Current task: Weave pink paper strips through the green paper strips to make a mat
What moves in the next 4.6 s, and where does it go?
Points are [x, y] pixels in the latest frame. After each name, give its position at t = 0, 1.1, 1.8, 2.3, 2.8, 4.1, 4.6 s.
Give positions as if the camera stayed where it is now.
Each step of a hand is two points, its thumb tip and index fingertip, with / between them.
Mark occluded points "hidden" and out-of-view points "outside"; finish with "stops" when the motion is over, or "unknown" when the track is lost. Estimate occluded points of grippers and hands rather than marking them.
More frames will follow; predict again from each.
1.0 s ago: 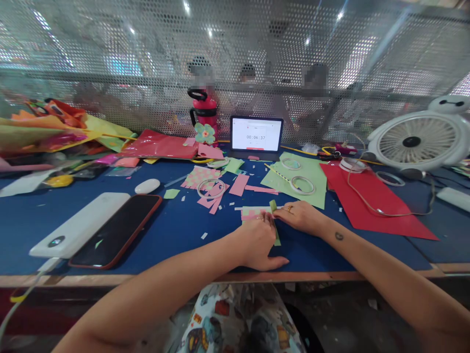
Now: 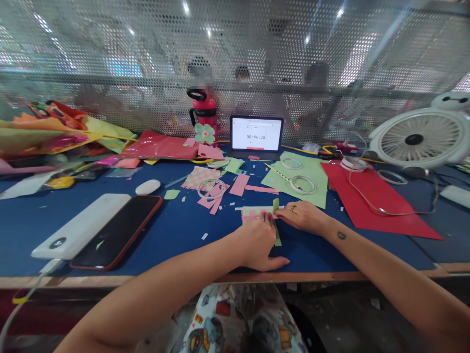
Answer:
green paper strip: [276, 204] [275, 203] [274, 205] [276, 209] [282, 232] stops
right hand: [281, 216]/[278, 214] [280, 215]/[277, 215] [279, 217]/[276, 214] [281, 217]/[276, 214] [289, 209]/[287, 210] [273, 213]/[276, 213] [278, 216]/[277, 214]

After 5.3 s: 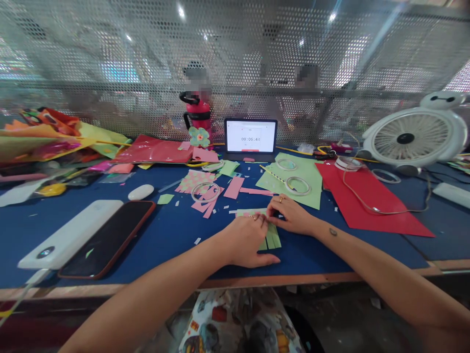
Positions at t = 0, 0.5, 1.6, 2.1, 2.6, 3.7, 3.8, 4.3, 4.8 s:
left hand: [279, 261]/[268, 223] [258, 223]/[240, 216] [242, 223]/[233, 212] [261, 222]/[245, 205] [260, 224]/[245, 207] [253, 228]/[253, 223] [251, 227]/[252, 224] [250, 224]/[249, 223] [249, 219]/[252, 219]
right hand: [268, 219]/[271, 218] [273, 214]/[270, 216] [265, 217]/[268, 214] [264, 217]/[268, 215] [268, 233]/[269, 215] [271, 215]/[267, 214] [270, 214]/[267, 214] [262, 227]/[264, 217] [266, 220]/[267, 219]

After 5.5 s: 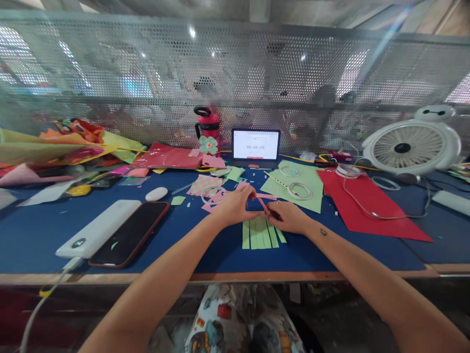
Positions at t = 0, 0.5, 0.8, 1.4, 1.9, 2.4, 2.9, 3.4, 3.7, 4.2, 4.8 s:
pink paper strip: [262, 204] [265, 203] [266, 204] [267, 207] [261, 209] [259, 209] [259, 216] [260, 222] stops
thin white tape roll: [299, 191] [299, 191] [299, 191] [299, 191] [299, 191] [299, 191] [299, 191] [299, 190] [297, 185] [264, 203] [274, 195]
left hand: [259, 214]/[256, 203] [263, 250]/[267, 233] [263, 251]/[267, 234] [264, 240]/[263, 235] [266, 239]/[263, 235] [265, 236]/[258, 235] [254, 219]/[242, 223] [247, 198]/[234, 209] [250, 196]/[245, 203] [256, 197]/[261, 195] [267, 204]/[266, 200]
right hand: [270, 217]/[269, 217] [270, 217]/[272, 219] [271, 216]/[272, 218] [270, 215]/[269, 218] [269, 214]/[267, 218] [275, 222]/[266, 219] [273, 212]/[267, 218] [293, 196]/[296, 192] [296, 190]/[299, 192] [276, 212]/[269, 210] [273, 211]/[272, 210]

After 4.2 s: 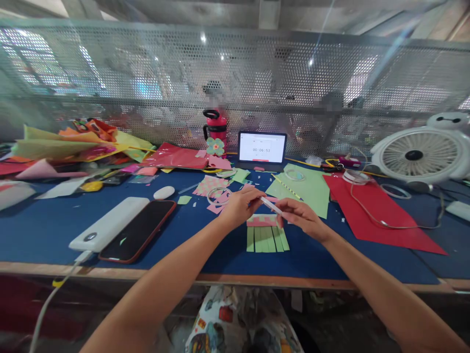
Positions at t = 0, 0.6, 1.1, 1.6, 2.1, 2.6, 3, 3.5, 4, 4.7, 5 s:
thin white tape roll: [271, 206] [280, 198] [284, 198] [284, 199] [284, 199] [284, 200] [287, 201] [284, 205] [298, 196] [307, 200] [307, 200]
left hand: [262, 199]/[267, 198] [273, 207]/[272, 202] [272, 207]/[272, 205] [272, 207]/[272, 207] [273, 207]/[273, 205] [274, 209]/[270, 208] [272, 209]/[274, 209] [270, 209]/[276, 211] [275, 210]/[277, 213] [265, 202]/[261, 201] [263, 202]/[262, 190]
right hand: [282, 215]/[275, 213] [279, 214]/[278, 213] [278, 215]/[279, 217] [278, 216]/[279, 217] [278, 216]/[279, 218] [278, 211]/[278, 212] [279, 210]/[279, 211] [280, 213]/[280, 215] [288, 200]/[291, 204] [280, 211]/[281, 209] [272, 227]/[271, 219]

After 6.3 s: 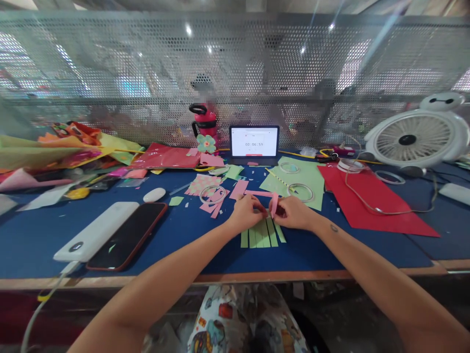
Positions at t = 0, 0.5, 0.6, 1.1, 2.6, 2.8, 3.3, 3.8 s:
left hand: [266, 215]/[265, 214] [266, 215]/[266, 214] [267, 215]/[266, 214] [268, 215]/[265, 212] [262, 223]/[265, 225] stops

